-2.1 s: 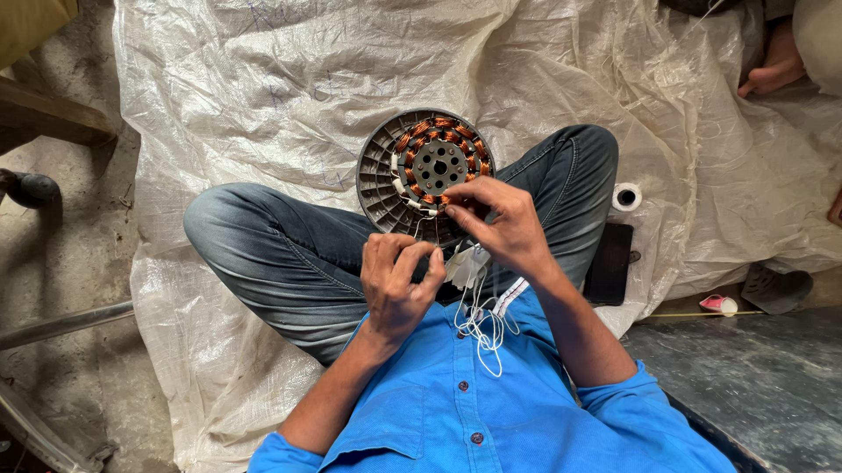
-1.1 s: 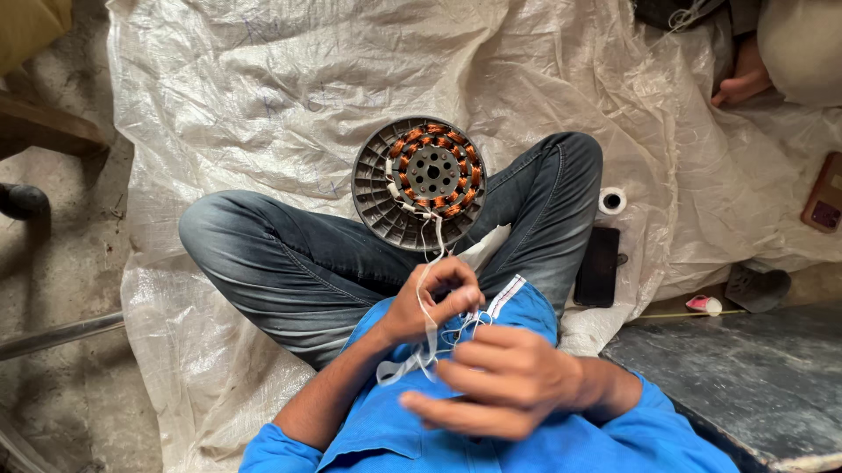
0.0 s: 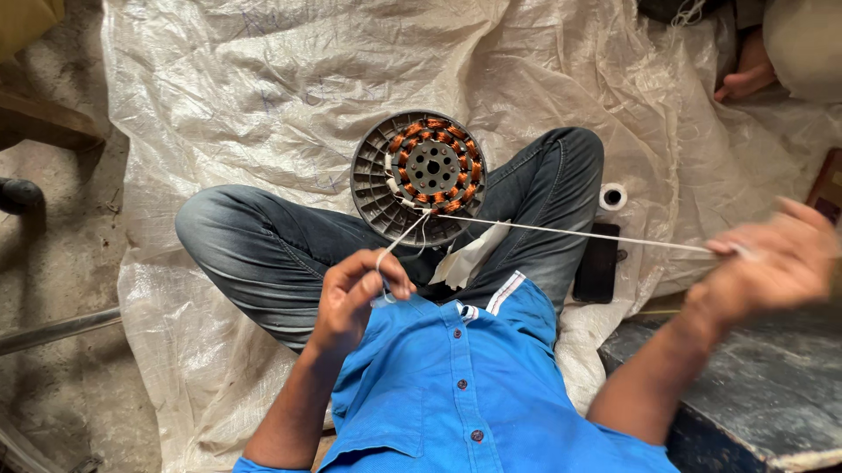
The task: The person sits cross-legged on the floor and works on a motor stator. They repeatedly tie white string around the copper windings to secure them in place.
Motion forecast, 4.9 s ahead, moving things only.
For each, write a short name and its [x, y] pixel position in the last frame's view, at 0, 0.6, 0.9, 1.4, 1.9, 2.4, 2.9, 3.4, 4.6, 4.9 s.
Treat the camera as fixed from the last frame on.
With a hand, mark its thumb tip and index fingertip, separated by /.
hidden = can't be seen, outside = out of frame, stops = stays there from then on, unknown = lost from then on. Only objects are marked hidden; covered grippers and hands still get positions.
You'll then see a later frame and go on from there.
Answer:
white string: [500, 223] [435, 239] [480, 267] [421, 264] [462, 247] [504, 247] [487, 271] [463, 288] [485, 242] [450, 258]
left hand: [376, 280]/[398, 278] [384, 286]/[422, 283] [384, 290]/[423, 273] [411, 364]/[430, 336] [390, 363]/[432, 365] [386, 384]/[420, 389] [501, 301]/[509, 276] [459, 299]/[464, 290] [411, 362]/[436, 370] [429, 336]/[471, 354]
right hand: [780, 224]/[746, 228] [444, 264]/[450, 255] [762, 451]/[752, 447] [442, 249]/[458, 233] [761, 462]/[752, 460] [826, 414]/[808, 417] outside/[817, 445] [788, 275]/[758, 297] [698, 218]/[724, 225] [459, 267]/[460, 244]

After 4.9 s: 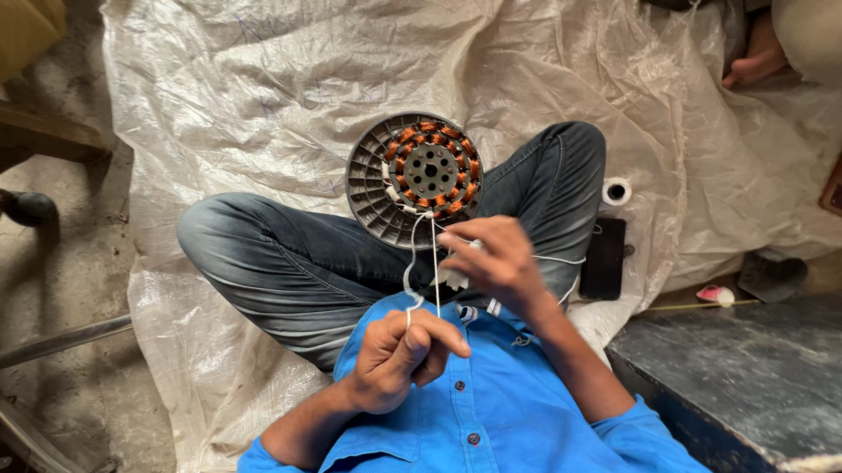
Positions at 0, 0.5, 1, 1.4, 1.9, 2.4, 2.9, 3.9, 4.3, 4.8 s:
white string: [437, 256] [452, 233] [460, 225] [451, 211] [430, 191] [444, 204] [427, 190] [440, 258] [437, 201] [459, 317]
left hand: [412, 336]/[458, 352] [434, 192]/[442, 163] [423, 13]/[391, 21] [424, 226]/[420, 206] [421, 224]/[420, 212] [422, 226]/[420, 212] [422, 225]/[424, 211] [413, 222]/[419, 207] stops
right hand: [449, 264]/[449, 241] [442, 241]/[440, 235] [441, 241]/[447, 235] [441, 224]/[441, 218] [427, 189]/[435, 187] [441, 216]/[448, 210] [423, 180]/[430, 178] [474, 346]/[474, 329] [432, 239]/[447, 224] [472, 320]/[474, 298]

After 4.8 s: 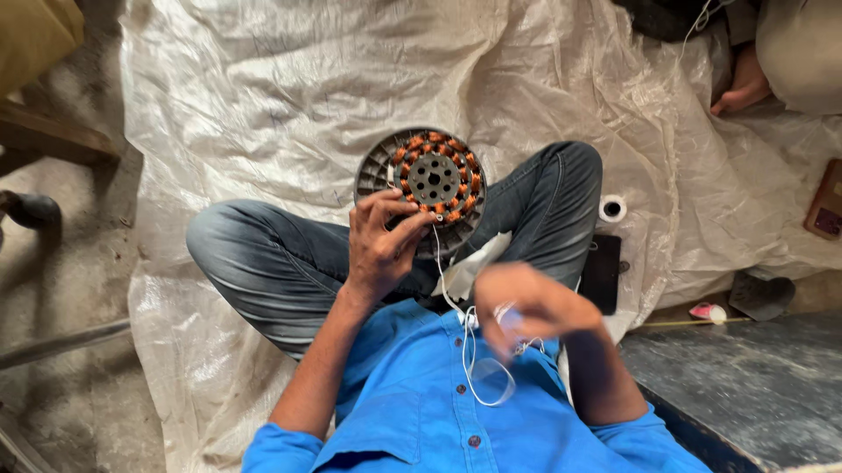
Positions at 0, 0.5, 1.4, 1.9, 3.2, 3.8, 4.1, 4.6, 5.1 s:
white string: [467, 322] [454, 321] [465, 328] [467, 323] [500, 292] [414, 254] [379, 274] [309, 246] [310, 249]
left hand: [424, 232]/[430, 216] [425, 234]/[431, 218] [416, 231]/[423, 217] [416, 228]/[423, 215] [419, 322]/[412, 289] [212, 271]/[176, 261] [437, 345]/[437, 324] [304, 257]/[256, 229] [195, 224]/[201, 219]
right hand: [481, 324]/[483, 303] [442, 269]/[446, 261] [443, 311]/[440, 312] [435, 318]/[443, 317] [516, 299]/[513, 292] [541, 248]/[539, 239] [437, 324]/[441, 311] [471, 273]/[473, 264] [509, 262]/[507, 253]

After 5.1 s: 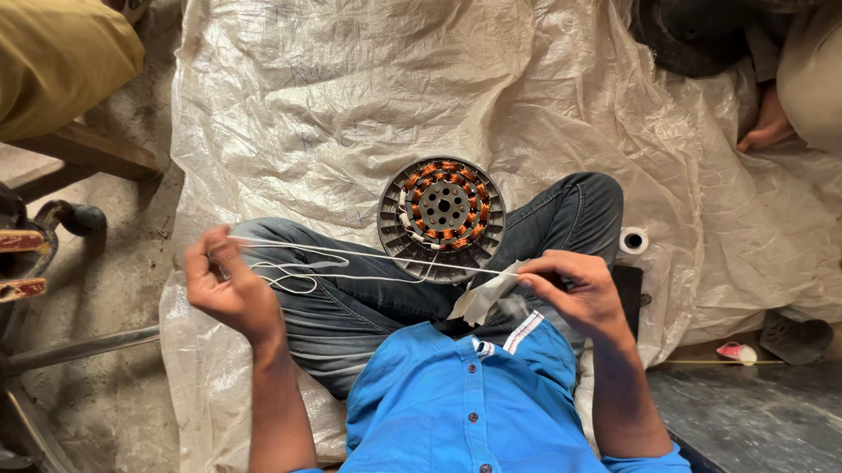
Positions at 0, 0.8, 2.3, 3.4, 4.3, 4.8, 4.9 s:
white string: [329, 259] [325, 263] [311, 258] stops
left hand: [228, 232]/[233, 227] [233, 248]/[257, 250] [445, 293]/[449, 275] [441, 268]/[442, 271] [435, 254]/[426, 247] [433, 250]/[435, 238] [434, 253]/[439, 237]
right hand: [520, 280]/[518, 272] [517, 290]/[511, 278] [460, 294]/[466, 269] [463, 276]/[474, 266] [457, 216]/[461, 211] [443, 215]/[450, 205] [443, 217]/[449, 205]

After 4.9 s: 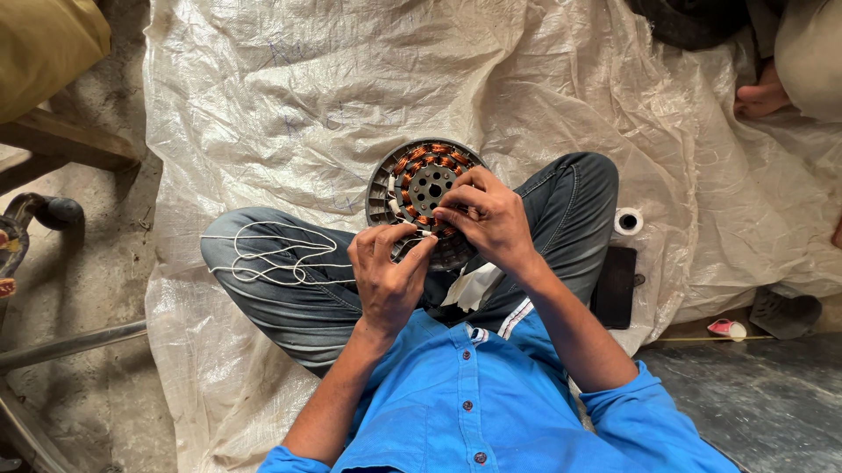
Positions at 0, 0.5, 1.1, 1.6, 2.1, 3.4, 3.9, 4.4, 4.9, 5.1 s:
white string: [299, 263] [300, 265] [302, 265] [325, 258] [331, 262] [346, 265] [373, 263] [426, 256] [454, 295] [476, 317]
left hand: [426, 252]/[432, 237] [436, 252]/[418, 241] [445, 280]/[440, 275] [455, 318]/[458, 303] [453, 354]/[455, 353] [428, 269]/[434, 263] [436, 276]/[442, 270] [436, 275]/[439, 266] [425, 267]/[423, 262] [435, 271]/[435, 268]
right hand: [435, 214]/[442, 202] [436, 212]/[443, 202] [450, 257]/[447, 225] [450, 319]/[438, 305] [446, 282]/[468, 257] [446, 333]/[450, 322] [437, 264]/[446, 250] [461, 281]/[477, 266] [479, 363]/[468, 345] [476, 280]/[485, 261]

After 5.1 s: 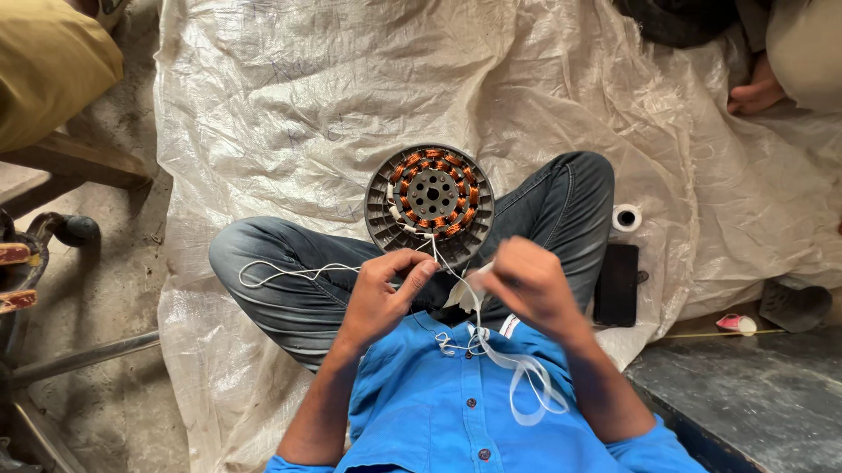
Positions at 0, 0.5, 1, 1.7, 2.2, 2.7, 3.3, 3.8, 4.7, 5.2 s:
white string: [474, 309] [470, 327] [488, 344] [494, 346] [495, 332] [492, 325] [489, 324] [492, 332] stops
left hand: [432, 265]/[432, 262] [421, 267]/[428, 265] [422, 277]/[433, 280] [435, 259]/[451, 261] [425, 211]/[427, 196] [427, 234]/[427, 216] [427, 235]/[429, 217] [430, 235]/[435, 218] [418, 237]/[426, 220] [425, 235]/[423, 219]
right hand: [472, 273]/[481, 254] [493, 375]/[488, 358] [433, 285]/[437, 278] [437, 265]/[433, 248] [444, 248]/[449, 241] [433, 204]/[438, 198] [438, 243]/[450, 231] [438, 249]/[448, 235] [442, 257]/[447, 248] [446, 276]/[433, 277]

